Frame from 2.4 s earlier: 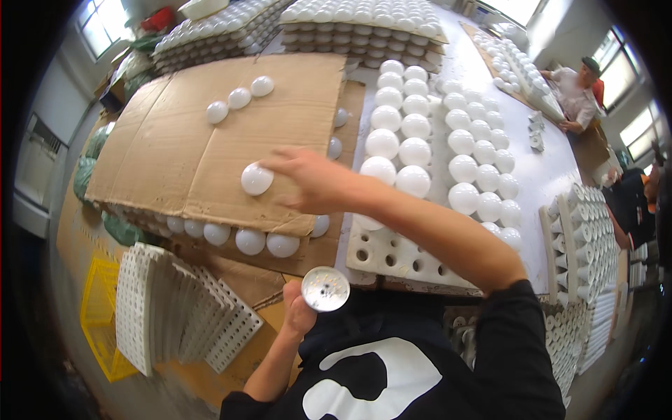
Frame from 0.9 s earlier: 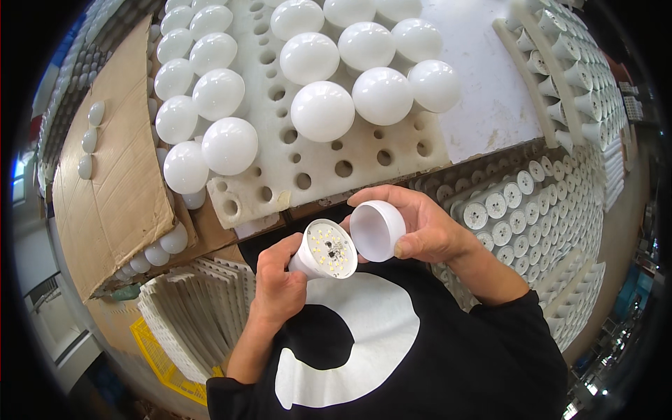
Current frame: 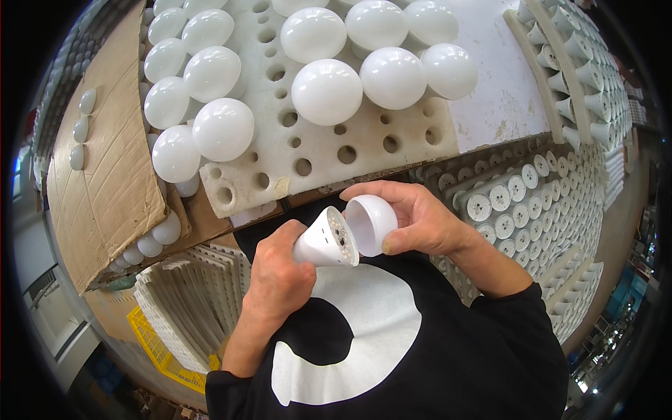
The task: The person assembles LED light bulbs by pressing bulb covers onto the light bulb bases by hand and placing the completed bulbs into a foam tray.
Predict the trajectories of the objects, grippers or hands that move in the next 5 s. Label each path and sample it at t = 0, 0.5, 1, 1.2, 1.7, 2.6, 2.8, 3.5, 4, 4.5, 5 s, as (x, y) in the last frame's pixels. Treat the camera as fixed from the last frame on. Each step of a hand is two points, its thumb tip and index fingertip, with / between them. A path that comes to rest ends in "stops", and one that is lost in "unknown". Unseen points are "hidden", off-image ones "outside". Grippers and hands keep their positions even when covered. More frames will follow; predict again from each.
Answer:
white dome bulb cover: (371, 225) (363, 230) (364, 238) (366, 248) (356, 239) (305, 240) (293, 233) (194, 217) (187, 202) stops
white conical LED bulb base: (327, 239) (329, 242) (333, 245) (338, 251) (330, 249) (306, 242) (299, 238) hidden hidden hidden hidden
white foam tray of bulbs: (299, 79) (299, 79) (299, 79) (299, 79) (299, 79) (299, 79) (299, 79) (299, 79) (292, 58) (305, 65) (305, 63)
left hand: (302, 261)/(307, 242) (314, 260)/(313, 243) (315, 262)/(315, 247) (319, 265)/(319, 254) (313, 262)/(313, 255) (283, 250)/(287, 242) (288, 256)/(284, 255) (206, 226)/(196, 191) (250, 212)/(253, 191) (256, 198)/(244, 181) (258, 197)/(252, 179)
right hand: (388, 250)/(346, 193) (356, 262)/(332, 211) (349, 223)/(328, 218) (349, 224)/(336, 233) (342, 226)/(331, 224) (319, 267)/(296, 211) (311, 260)/(294, 205) (235, 223)/(180, 207) (499, 105)/(481, 93) (439, 124)/(442, 108) (441, 114)/(443, 101)

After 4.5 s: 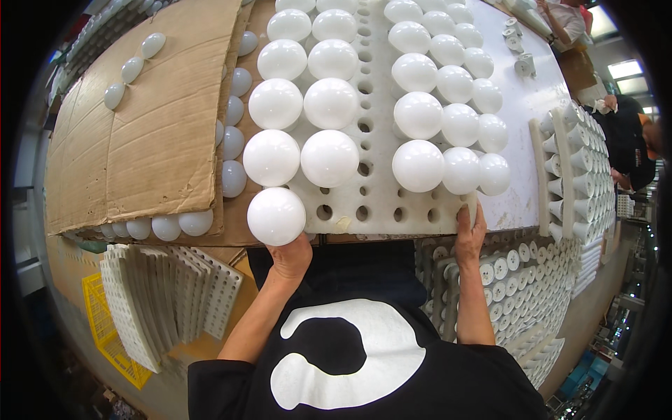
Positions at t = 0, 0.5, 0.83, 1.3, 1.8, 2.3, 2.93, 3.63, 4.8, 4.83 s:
white foam tray of bulbs: (366, 121) (367, 118) (365, 116) (366, 113) (380, 93) (374, 69) stops
white conical LED bulb base: hidden hidden hidden hidden (514, 52) (514, 52) (506, 54) (511, 116) (211, 275) (211, 275)
left hand: (290, 223)/(288, 204) (294, 223)/(295, 205) (276, 232)/(277, 208) (276, 224)/(257, 205) (242, 227)/(233, 211) (251, 199)/(245, 189) (253, 186)/(248, 176) (245, 217)/(241, 199) (233, 278)/(240, 266) (233, 277)/(241, 265)
right hand: (462, 207)/(464, 193) (466, 199)/(467, 188) (462, 209)/(458, 191) (457, 214)/(455, 194) (466, 209)/(455, 190) (492, 62)/(513, 60) (493, 51)/(506, 52) (497, 108)/(511, 106) (127, 83)/(133, 54) (130, 76)/(138, 47)

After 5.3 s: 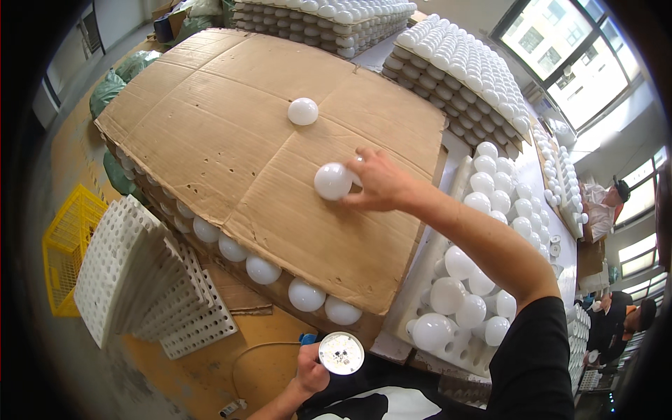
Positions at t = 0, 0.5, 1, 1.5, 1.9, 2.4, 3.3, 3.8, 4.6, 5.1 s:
white conical LED bulb base: (340, 354) (382, 384) (438, 394) (437, 392) (430, 393) (426, 404) (438, 398) hidden hidden hidden
white dome bulb cover: (358, 170) (455, 350) (464, 383) (454, 388) (445, 390) (435, 406) (445, 386) (469, 352) (456, 344) (456, 344)
white dome bulb cover: (333, 181) (330, 212) (330, 212) (330, 212) (330, 212) (330, 212) (330, 212) (330, 212) (277, 187) (259, 200)
left hand: (333, 355)/(340, 353) (357, 381)/(368, 370) (393, 398)/(415, 382) (396, 396)/(406, 388) (395, 398)/(402, 390) (387, 409)/(399, 402) (417, 389)/(415, 398) (386, 389)/(391, 392) (272, 188)/(275, 168) (246, 202)/(252, 176)
right hand: (347, 194)/(350, 164) (478, 374)/(439, 315) (468, 403)/(459, 361) (448, 408)/(446, 369) (435, 410)/(436, 373) (435, 384)/(411, 394) (437, 407)/(441, 367) (447, 366)/(480, 342) (521, 352)/(541, 336) (534, 294)/(549, 294)

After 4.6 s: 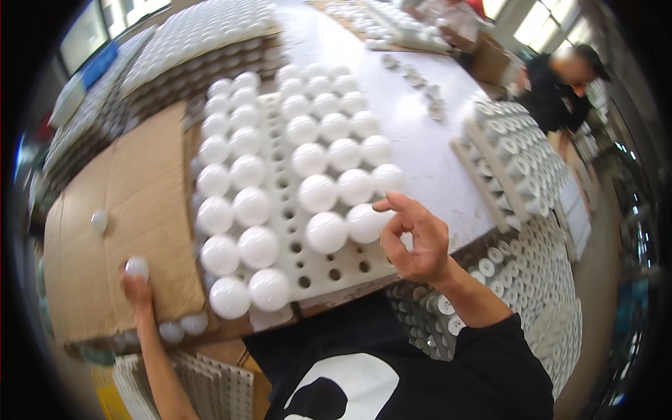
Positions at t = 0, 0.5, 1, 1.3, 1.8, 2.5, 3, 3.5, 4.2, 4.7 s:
white dome bulb cover: (136, 270) (136, 287) (134, 288) (136, 297) (139, 273) (143, 277) (194, 335) (284, 330) (293, 346) (315, 357)
white conical LED bulb base: (437, 110) (437, 110) (441, 111) (429, 115) (424, 80) (200, 381) (213, 377) (266, 355) (274, 359) (293, 367)
left hand: (135, 274)/(128, 260) (132, 296)/(123, 278) (135, 274)/(126, 258) (141, 301)/(129, 290) (145, 307)/(132, 280) (223, 389)/(230, 382) (229, 386)/(234, 376) (259, 370)/(264, 358) (270, 370)/(271, 364) (287, 380)/(287, 373)
right hand: (389, 229)/(393, 193) (428, 135)/(446, 122) (431, 114)/(442, 106) (428, 121)/(437, 114) (432, 94)/(437, 74) (152, 287)/(127, 274) (193, 353)/(173, 308) (306, 349)/(265, 307) (312, 365)/(272, 333) (293, 338)/(295, 355)

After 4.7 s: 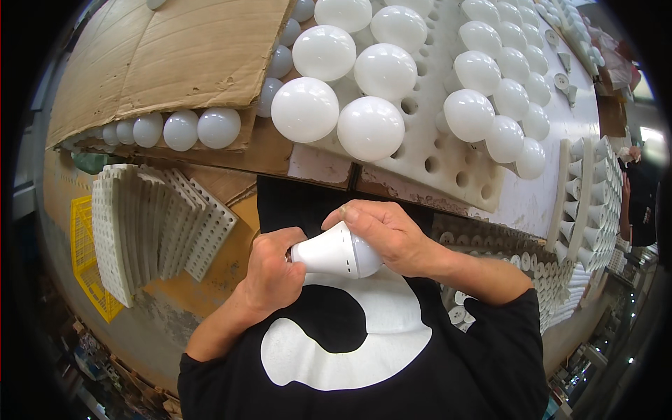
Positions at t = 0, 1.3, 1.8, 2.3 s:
white dome bulb cover: (364, 252) (474, 176) (461, 169) (461, 169)
white conical LED bulb base: (326, 252) (446, 168) hidden hidden
left hand: (297, 260)/(302, 251) (333, 237)/(346, 241) (291, 227)/(308, 228) (259, 214)/(261, 211)
right hand: (350, 213)/(330, 234) (449, 192)/(495, 157) (541, 178)/(570, 166) (541, 111)/(555, 113)

